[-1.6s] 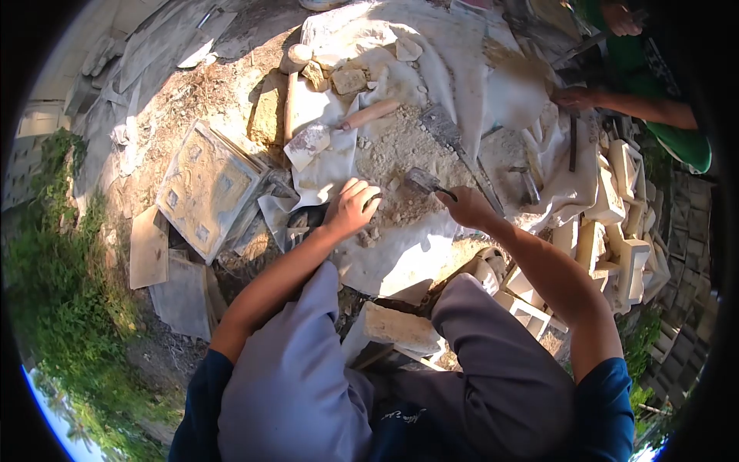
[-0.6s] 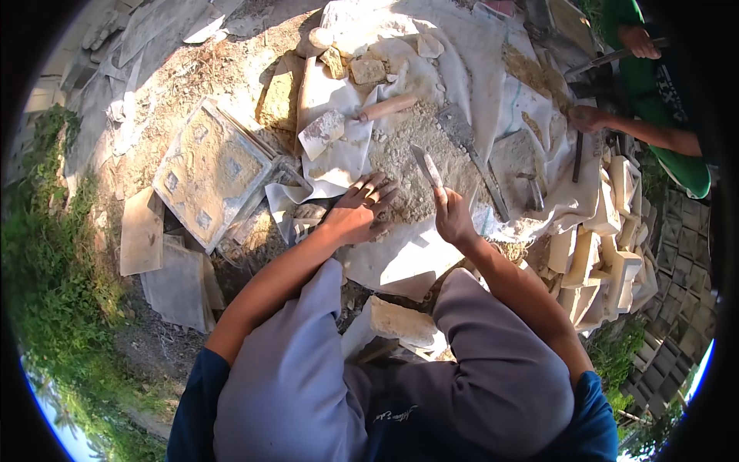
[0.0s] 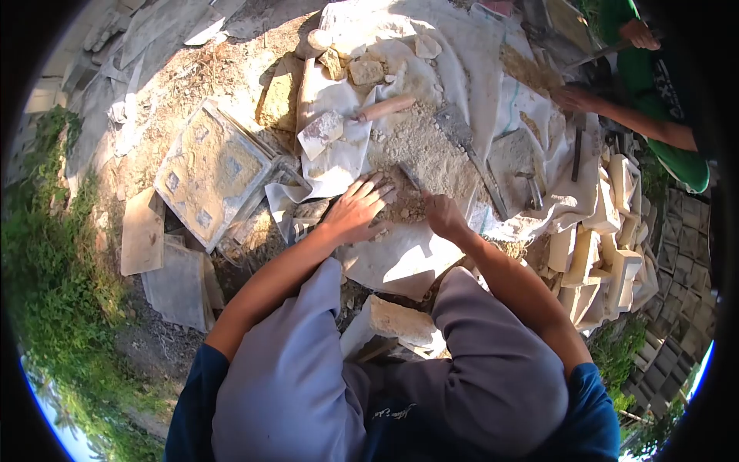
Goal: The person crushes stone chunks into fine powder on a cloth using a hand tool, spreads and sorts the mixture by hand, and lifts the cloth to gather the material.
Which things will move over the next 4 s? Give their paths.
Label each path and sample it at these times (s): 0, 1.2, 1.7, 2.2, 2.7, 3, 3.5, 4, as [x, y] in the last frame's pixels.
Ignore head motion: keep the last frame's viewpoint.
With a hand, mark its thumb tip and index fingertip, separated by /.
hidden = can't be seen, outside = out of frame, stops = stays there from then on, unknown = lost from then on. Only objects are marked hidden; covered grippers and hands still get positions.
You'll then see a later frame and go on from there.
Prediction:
green-handled metal chopping tool: [417, 184] [432, 161] [419, 191] [401, 245] [422, 203] [429, 210] [448, 218] [492, 171]
white woven sack cloth: [393, 228] [393, 228] [393, 228] [383, 226] [364, 225] [364, 220] [372, 221] [381, 208]
left hand: [384, 225]/[390, 195] [388, 225]/[395, 190] [369, 193]/[380, 176] [352, 183]/[359, 174] [354, 221]/[337, 194] [310, 214]/[292, 193] [336, 175]/[323, 183] [271, 124]/[282, 118]
right hand: [421, 201]/[426, 199] [435, 179]/[441, 194] [430, 201]/[441, 219] [412, 254]/[426, 257] [428, 216]/[437, 231] [432, 228]/[442, 236] [441, 239]/[450, 245] [486, 203]/[486, 205]

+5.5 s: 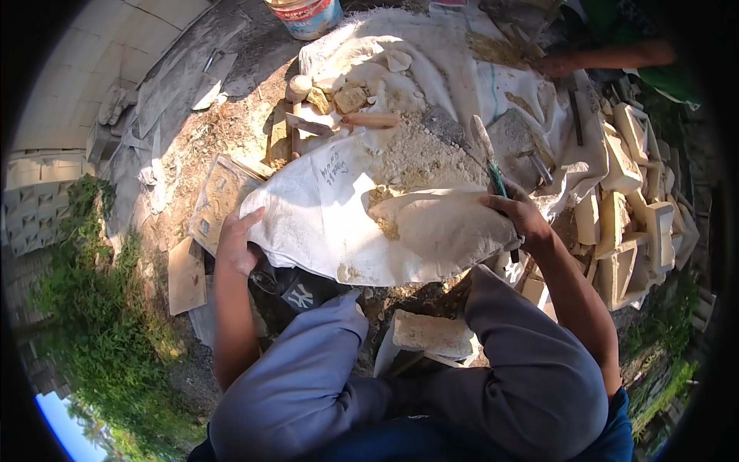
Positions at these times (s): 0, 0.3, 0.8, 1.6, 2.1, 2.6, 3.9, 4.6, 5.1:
green-handled metal chopping tool: [491, 162] [532, 148] [507, 175] [464, 235] [474, 163] [443, 176] [436, 190] [434, 181] [436, 179]
white woven sack cloth: [369, 215] [385, 198] [384, 204] [377, 217] [374, 210] stops
left hand: [265, 210]/[269, 198] [239, 174]/[248, 166] [230, 171]/[238, 169] [257, 196]/[239, 176] [393, 244]/[397, 214] [389, 246]/[389, 214] [391, 253]/[389, 218] stops
right hand: [482, 200]/[485, 201] [508, 196]/[506, 183] [500, 217]/[509, 219] [473, 255]/[479, 260] [486, 176]/[487, 163] [456, 187]/[457, 184] [444, 199]/[451, 209] [440, 192]/[449, 202] [445, 194]/[451, 209]

